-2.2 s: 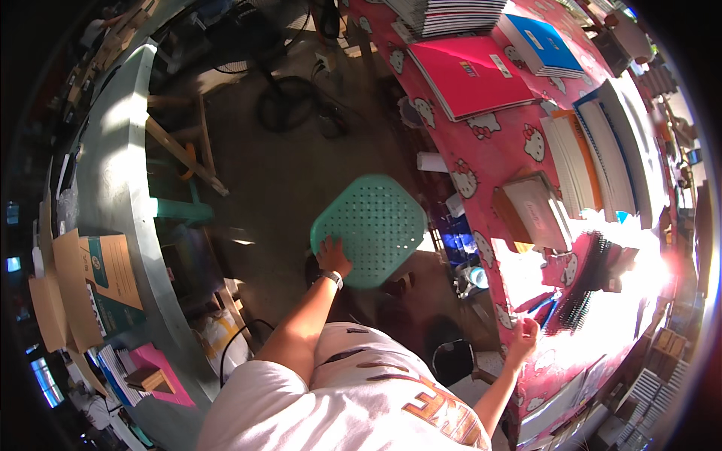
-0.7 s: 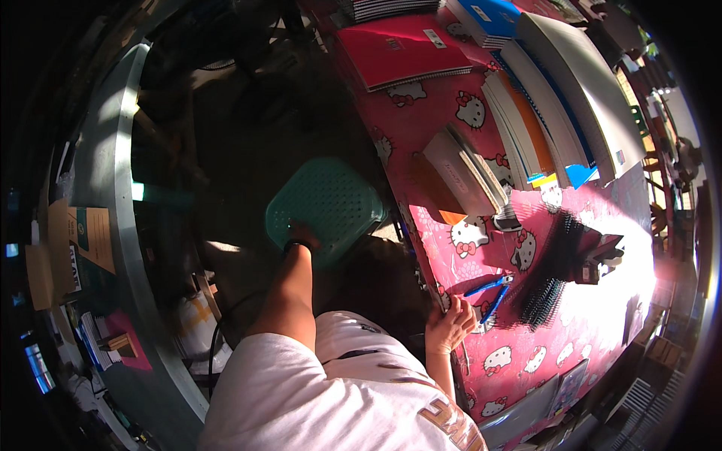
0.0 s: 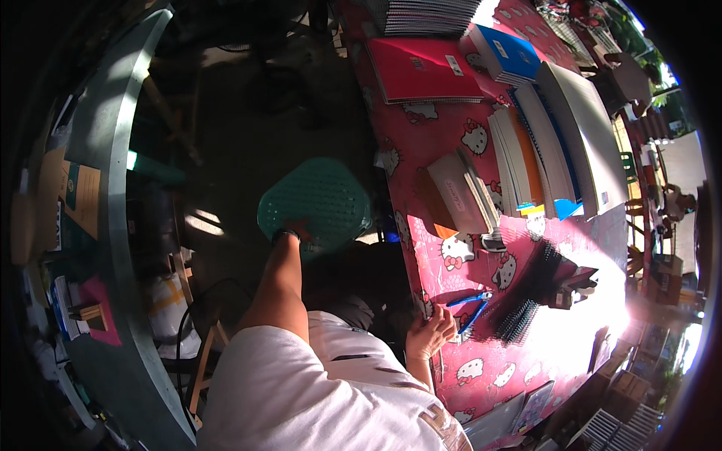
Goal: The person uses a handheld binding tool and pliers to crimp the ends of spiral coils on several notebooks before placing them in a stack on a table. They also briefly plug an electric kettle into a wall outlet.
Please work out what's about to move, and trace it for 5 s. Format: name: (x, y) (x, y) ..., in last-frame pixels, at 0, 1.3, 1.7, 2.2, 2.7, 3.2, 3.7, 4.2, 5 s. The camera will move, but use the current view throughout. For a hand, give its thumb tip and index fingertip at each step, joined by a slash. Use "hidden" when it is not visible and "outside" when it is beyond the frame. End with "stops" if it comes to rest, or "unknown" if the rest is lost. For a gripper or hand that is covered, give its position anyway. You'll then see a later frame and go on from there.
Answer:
left hand: (312, 241)/(308, 217) (319, 217)/(318, 200) (319, 216)/(316, 202) (320, 219)/(320, 204) (325, 221)/(327, 206) (322, 221)/(322, 206) (324, 225)/(322, 207) (246, 234)/(247, 221) (196, 123)/(199, 124)
right hand: (422, 314)/(439, 304) (422, 313)/(438, 305) (422, 312)/(439, 304) (425, 312)/(441, 304) (422, 313)/(440, 303) (412, 314)/(429, 303) (418, 308)/(432, 296) (397, 273)/(413, 269) (295, 176)/(295, 175)

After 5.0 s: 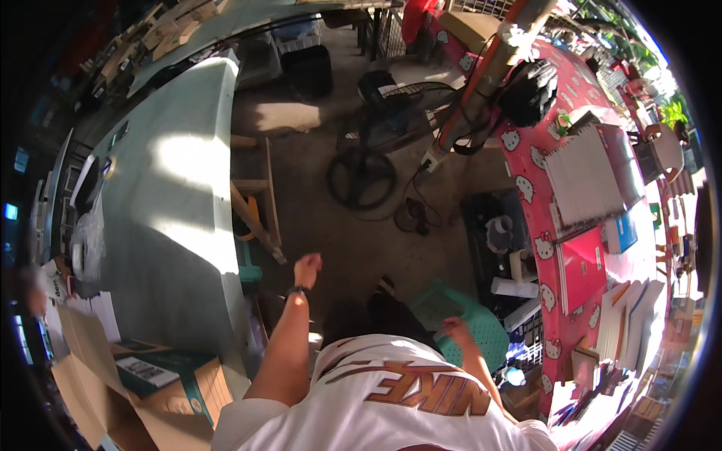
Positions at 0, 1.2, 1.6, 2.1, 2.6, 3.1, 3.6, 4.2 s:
green plastic stool: (472, 336) (472, 336) (472, 336) (472, 336) (472, 336) (472, 336) (441, 327) (412, 273)
left hand: (319, 258)/(321, 257) (351, 117)/(355, 119) (365, 69)/(370, 67) (365, 100)/(370, 94) (303, 222)/(301, 224) (406, 287)/(402, 288) (441, 346)/(442, 340) (492, 375)/(493, 372)
right hand: (444, 327)/(442, 324) (430, 326)/(429, 329) (420, 301)/(420, 305) (409, 289)/(410, 291) (408, 345)/(407, 350) (413, 415)/(410, 420) outside outside

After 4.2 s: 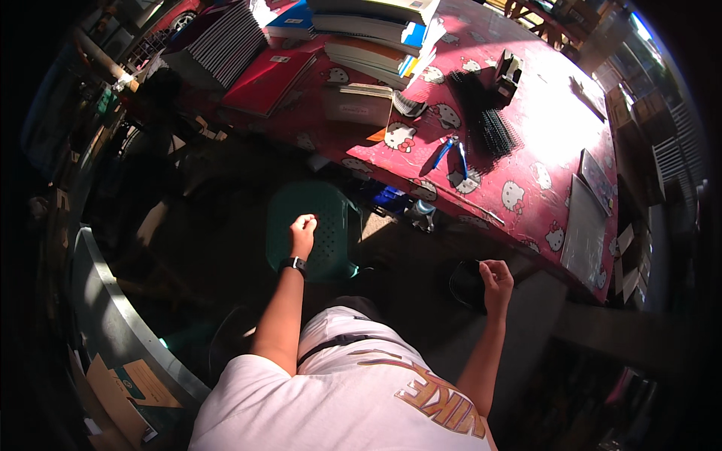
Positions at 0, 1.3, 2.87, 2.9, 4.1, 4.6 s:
white notebook: (378, 7) (378, 7) outside outside (364, 90) (397, 96)
wooden notebook holder: (359, 109) (352, 115) (320, 52) stops
left hand: (313, 220)/(314, 218) (337, 108)/(331, 107) (376, 12)/(381, 2) (376, 10)/(379, 1) (302, 38)/(314, 36) (329, 66)/(335, 59)
right hand: (483, 263)/(484, 266) (513, 217)/(514, 211) (455, 91)/(459, 90) (447, 77)/(452, 76) (433, 82)/(429, 71) (438, 114)/(446, 109)

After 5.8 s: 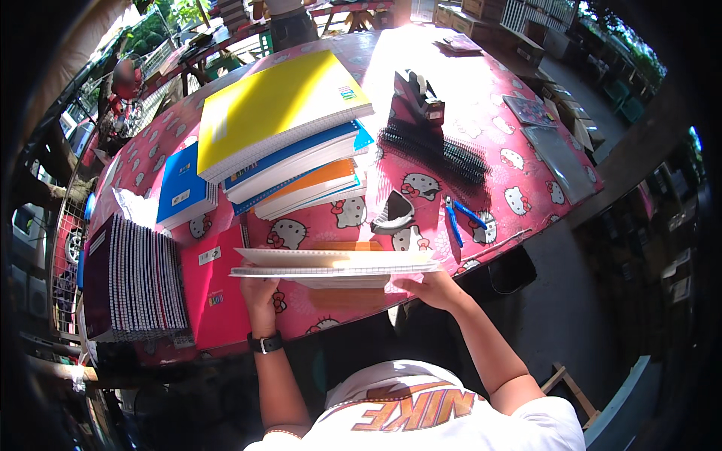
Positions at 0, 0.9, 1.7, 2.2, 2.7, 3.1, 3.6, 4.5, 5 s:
white notebook: (338, 267) (336, 267) (313, 257) (321, 259) (316, 266) (321, 267) (317, 265) (315, 257) (307, 260)
black and grey binding tool: (394, 213) (394, 213) (394, 213) (394, 213) (394, 213) (394, 213) (394, 213) (396, 226) (448, 309)
black spiral coil: hidden (447, 164) (489, 281) (477, 290) (470, 274) (464, 278) (452, 282) (459, 304) (462, 304)
left hand: (271, 269)/(264, 249) (246, 242)/(248, 226) (431, 279)/(412, 229) (425, 281)/(426, 261) (409, 283)/(415, 276) (406, 294)/(413, 296) (417, 283)/(422, 274) (428, 293)/(423, 281) (429, 300)/(424, 280)
right hand: (397, 290)/(395, 257) (435, 171)/(433, 167) (524, 229)/(500, 213) (457, 278)/(441, 255) (449, 276)/(445, 268) (448, 285)/(442, 276) (443, 285)/(437, 256) (400, 243)/(393, 212) (481, 303)/(441, 294)

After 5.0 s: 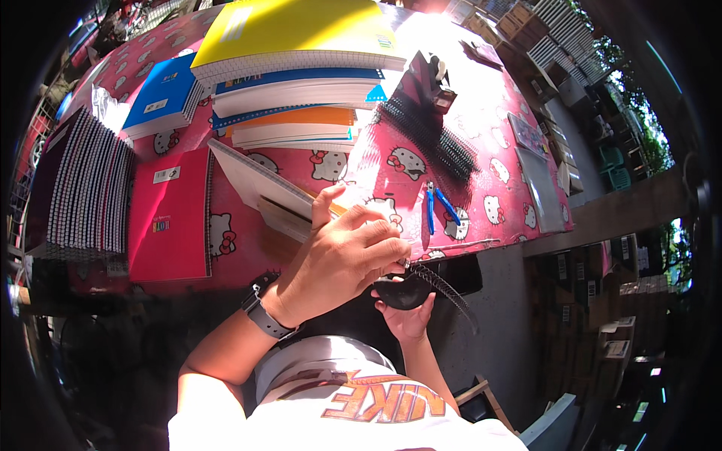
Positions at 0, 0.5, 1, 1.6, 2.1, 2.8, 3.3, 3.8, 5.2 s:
white notebook: (282, 197) (267, 200) (249, 188) (252, 186) (293, 206) (334, 231) (337, 230) (340, 233) (347, 200)
black and grey binding tool: (403, 292) (417, 229) (398, 207) (378, 222) (352, 206) (389, 187) (360, 172) (334, 164) (406, 182)
black spiral coil: (440, 288) (463, 307) (437, 274) (422, 265) (404, 258) (399, 241) (370, 227) (365, 225) (352, 180)
left hand: (405, 276)/(406, 252) (383, 252)/(365, 232) (368, 247)/(356, 206) (352, 236)/(323, 148) (286, 183)/(189, 134) (281, 196)/(257, 164) (273, 190)/(264, 167) (262, 187)/(253, 156) (294, 233)/(267, 212)
right hand: (437, 295)/(399, 276) (429, 238)/(406, 225) (421, 219)/(397, 201) (417, 234)/(367, 209) (371, 212)/(340, 194) (428, 192)/(381, 176) (415, 161)/(349, 165) (371, 155)/(324, 153) (428, 219)/(453, 196)

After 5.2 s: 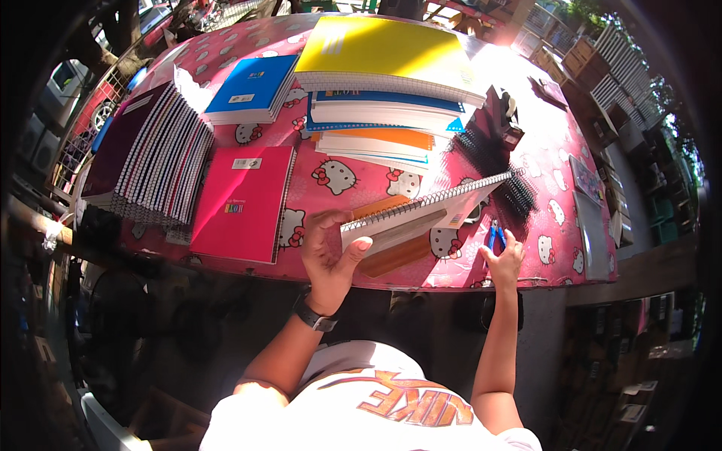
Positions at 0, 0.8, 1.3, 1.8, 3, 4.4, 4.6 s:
white notebook: (420, 216) (423, 212) (424, 213) (365, 189) (244, 197) (289, 204) (289, 204)
yellow notebook: (386, 54) (386, 54) (386, 54) (386, 54) (386, 54) (390, 22) (396, 109)
blue-handled pliers: (495, 236) (375, 273) (372, 283) (503, 243) (494, 242) hidden hidden
black spiral coil: (426, 200) (427, 197) (426, 196) (362, 148) (287, 185) (310, 209) hidden
left hand: (368, 237)/(346, 215) (356, 230)/(351, 210) (357, 233)/(354, 213) (276, 206)/(277, 196) (286, 221)/(271, 192) (288, 69)/(271, 46) (323, 194)/(299, 176)
right hand: (483, 250)/(509, 230) (372, 293)/(387, 250) (379, 294)/(367, 271) (494, 249)/(512, 237) (487, 250)/(504, 239) (501, 177)/(511, 147) (486, 174)/(487, 140)

